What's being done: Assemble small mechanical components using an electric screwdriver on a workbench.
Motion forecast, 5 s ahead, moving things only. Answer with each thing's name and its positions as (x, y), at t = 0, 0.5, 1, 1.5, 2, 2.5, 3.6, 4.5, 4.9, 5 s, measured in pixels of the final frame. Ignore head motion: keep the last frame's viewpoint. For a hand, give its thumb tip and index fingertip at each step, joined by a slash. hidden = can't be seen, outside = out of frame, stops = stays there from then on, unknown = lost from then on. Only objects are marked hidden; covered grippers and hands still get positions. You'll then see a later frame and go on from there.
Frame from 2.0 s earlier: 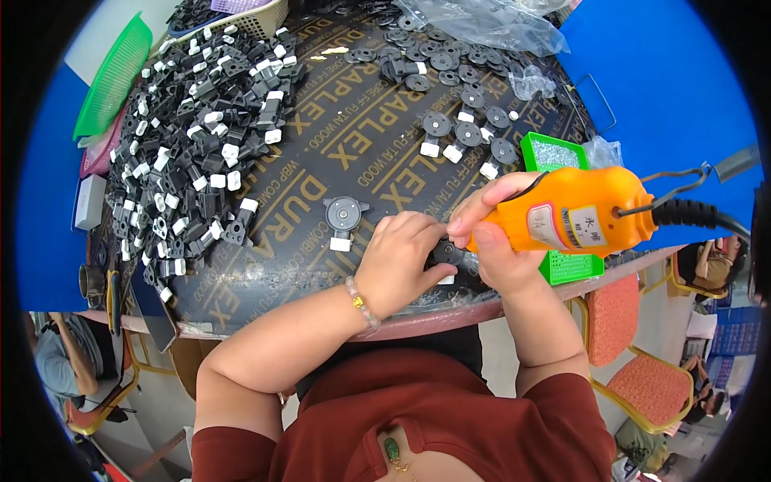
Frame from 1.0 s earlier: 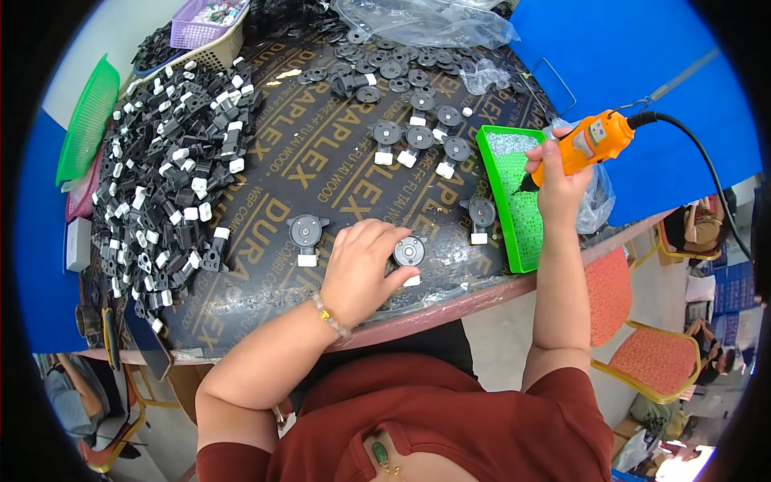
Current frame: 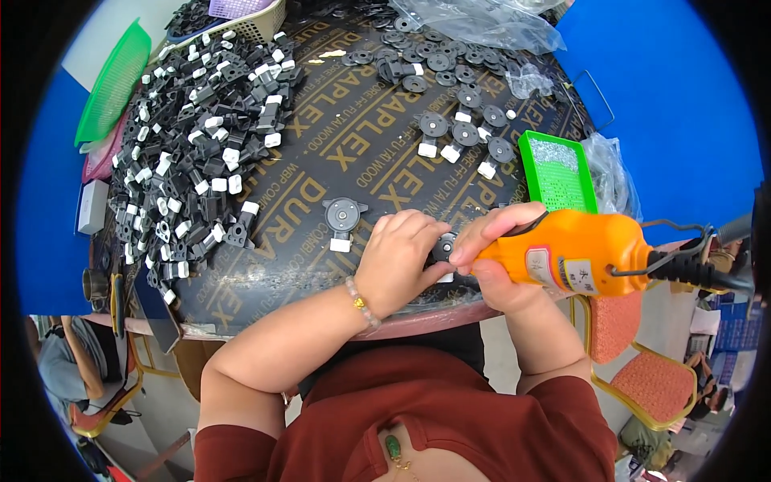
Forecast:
orange electric screwdriver: (560, 253) (626, 247) (631, 153) (620, 158) (622, 162) (623, 165) (572, 226) (625, 172) (644, 229) (606, 237)
black disc assembly with white tab: (446, 248) (382, 224) (342, 196) stops
black disc assembly with white tab: (432, 125) (432, 125) (429, 127) (437, 263) (437, 255) (438, 255) (443, 256) stops
left hand: (445, 270)/(447, 231) (384, 241)/(378, 201) (431, 143)/(423, 112) (437, 280)/(441, 244) (440, 280)/(437, 230) (436, 275)/(437, 236) (442, 277)/(442, 240) unknown
right hand: (465, 271)/(490, 227) (586, 268)/(587, 206) (594, 149)/(600, 141) (583, 153)/(589, 143) (585, 154)/(594, 145) (590, 157)/(600, 147) (480, 240)/(500, 200) (591, 163)/(600, 154) (607, 226)/(612, 181) (551, 252)/(555, 189)

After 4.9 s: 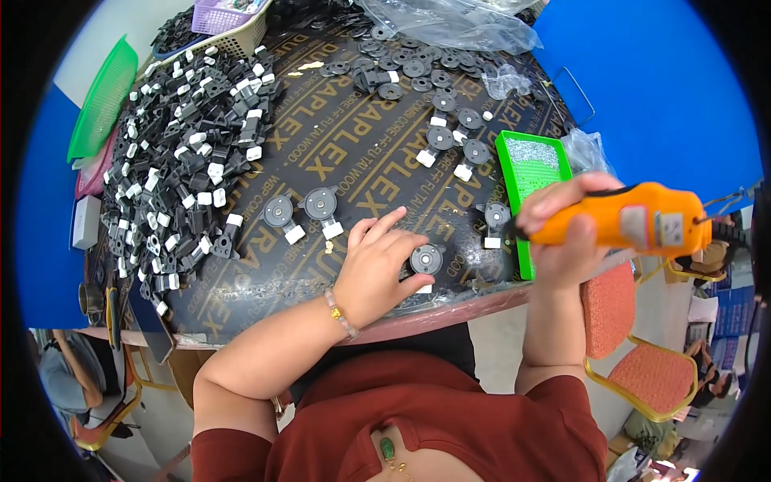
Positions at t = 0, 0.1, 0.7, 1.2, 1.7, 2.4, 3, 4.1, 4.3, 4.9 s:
orange electric screwdriver: (620, 219) (578, 230) (492, 208) (564, 229) (566, 228) (531, 228) (610, 162) (562, 245) (552, 237) (535, 245)
left hand: (425, 281)/(425, 243) (423, 281)/(423, 244) (424, 279)/(421, 244) (426, 280)/(424, 237) (420, 269)/(418, 258) (428, 280)/(421, 245) (423, 275)/(421, 239) stops
right hand: (581, 219)/(585, 173) (519, 249)/(523, 185) (413, 238)/(432, 209) (487, 261)/(494, 189) (498, 258)/(505, 189) (427, 249)/(452, 210) (573, 155)/(582, 146) (485, 279)/(493, 209) (474, 270)/(481, 206) (437, 265)/(461, 222)

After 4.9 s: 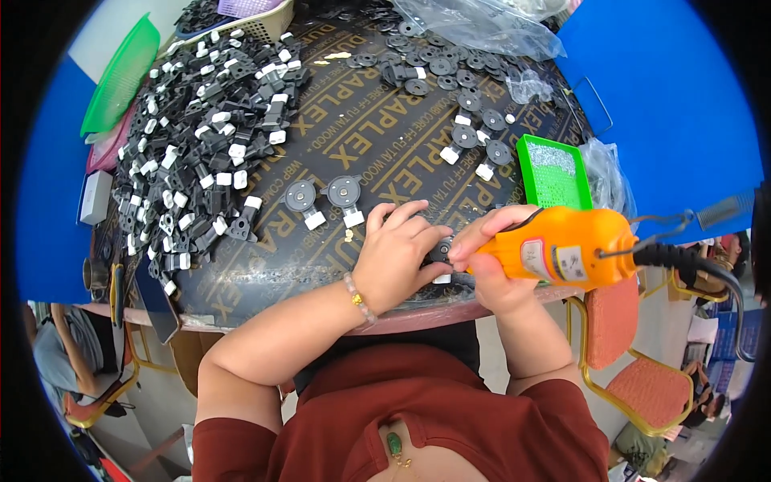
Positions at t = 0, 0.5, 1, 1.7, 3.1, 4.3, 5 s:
orange electric screwdriver: (557, 247) (651, 202) (631, 186) (644, 199) (583, 244) (571, 213) (578, 206)
black disc assembly with white tab: (442, 251) (405, 228) (366, 204) stops
black disc assembly with white tab: (518, 220) (518, 220) (508, 224) (443, 248) stops
left hand: (443, 270)/(447, 234) (420, 232)/(426, 177) (502, 239)/(504, 209) (441, 266)/(445, 225) (451, 256)/(456, 243) (450, 267)/(446, 232) (448, 269)/(444, 234)
right hand: (463, 259)/(487, 220) (620, 187)/(627, 174) (597, 175)/(606, 167) (616, 183)/(626, 175) (557, 266)/(560, 196) (537, 224)/(541, 175) (532, 216)/(543, 170)

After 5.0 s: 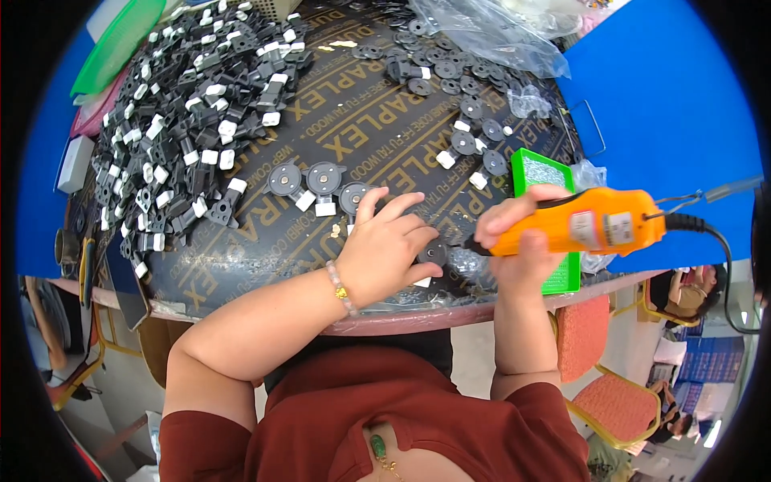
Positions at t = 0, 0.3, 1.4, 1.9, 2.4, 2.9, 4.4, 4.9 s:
orange electric screwdriver: (578, 224) (624, 213) (567, 238) (561, 243) (618, 216) (638, 248) (630, 201) (617, 204)
black disc assembly with white tab: (431, 254) (435, 256) (437, 261) (437, 262) (435, 251) (436, 251) (393, 203) (393, 203)
black disc assembly with white tab: (464, 143) (464, 143) (464, 143) (464, 143) (464, 143) (464, 143) (464, 142) (444, 247)
left hand: (434, 272)/(432, 237) (438, 276)/(435, 238) (436, 281)/(435, 245) (437, 281)/(435, 247) (433, 272)/(437, 233) (434, 274)/(439, 235) (459, 155)/(468, 137) (436, 262)/(447, 231)
right hand: (534, 229)/(546, 185) (596, 199)/(605, 191) (500, 255)/(521, 196) (482, 247)/(513, 203) (589, 201)/(599, 193) (619, 230)/(627, 211) (600, 189)/(607, 180) (588, 192)/(595, 183)

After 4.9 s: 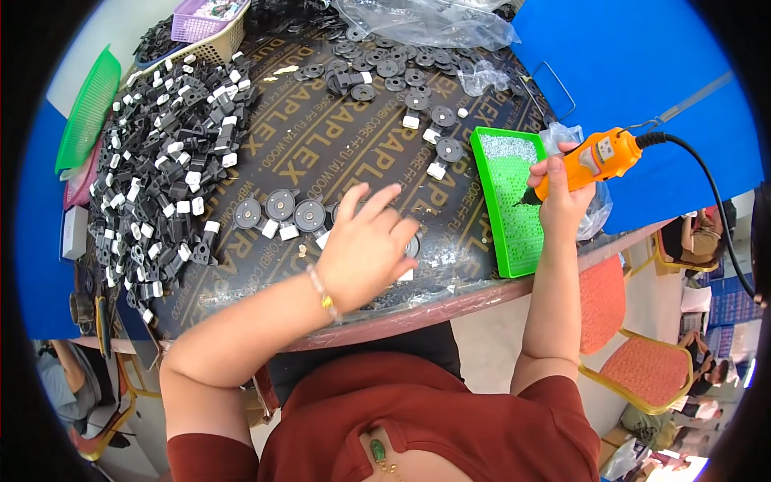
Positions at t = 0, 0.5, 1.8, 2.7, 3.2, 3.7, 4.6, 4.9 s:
orange electric screwdriver: (588, 161) (609, 209) (587, 142) (572, 233) (490, 203) (577, 203) (599, 181) (556, 240)
right hand: (551, 156)/(559, 145) (581, 204)/(575, 160) (547, 139)/(557, 131) (533, 246)/(530, 173) (405, 238)/(424, 188) (529, 218)/(532, 155) (563, 171)/(574, 159) (510, 268)/(515, 193)

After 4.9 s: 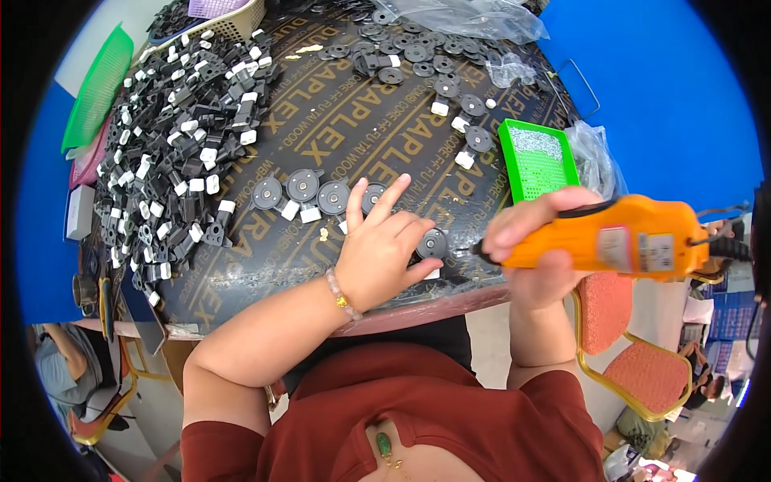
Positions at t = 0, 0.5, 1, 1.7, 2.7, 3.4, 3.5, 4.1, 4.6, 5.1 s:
orange electric screwdriver: (602, 237) (558, 232) (560, 230) (618, 234) (618, 233) (627, 190) stops
black disc assembly with white tab: (431, 243) (432, 243) (433, 240) (413, 209) stops
black bracket with white tab: (381, 61) (381, 61) (381, 61) (371, 51) (385, 149) (360, 110) (361, 108) (330, 179) (351, 198) (350, 196)
left hand: (432, 264)/(429, 229) (435, 263)/(433, 228) (436, 259)/(431, 224) (368, 66)/(376, 53) (372, 151)/(403, 131) (356, 129)/(367, 91) (356, 121)/(366, 87) (320, 170)/(346, 147) (342, 185)/(366, 167) (341, 185)/(362, 165)
right hand: (553, 262)/(559, 188) (472, 263)/(503, 196) (508, 257)/(492, 183) (596, 251)/(594, 193) (596, 241)/(593, 189) (505, 193)/(498, 154) (482, 183)/(462, 147) (487, 191)/(471, 174) (563, 158)/(559, 153) (521, 208)/(521, 198)

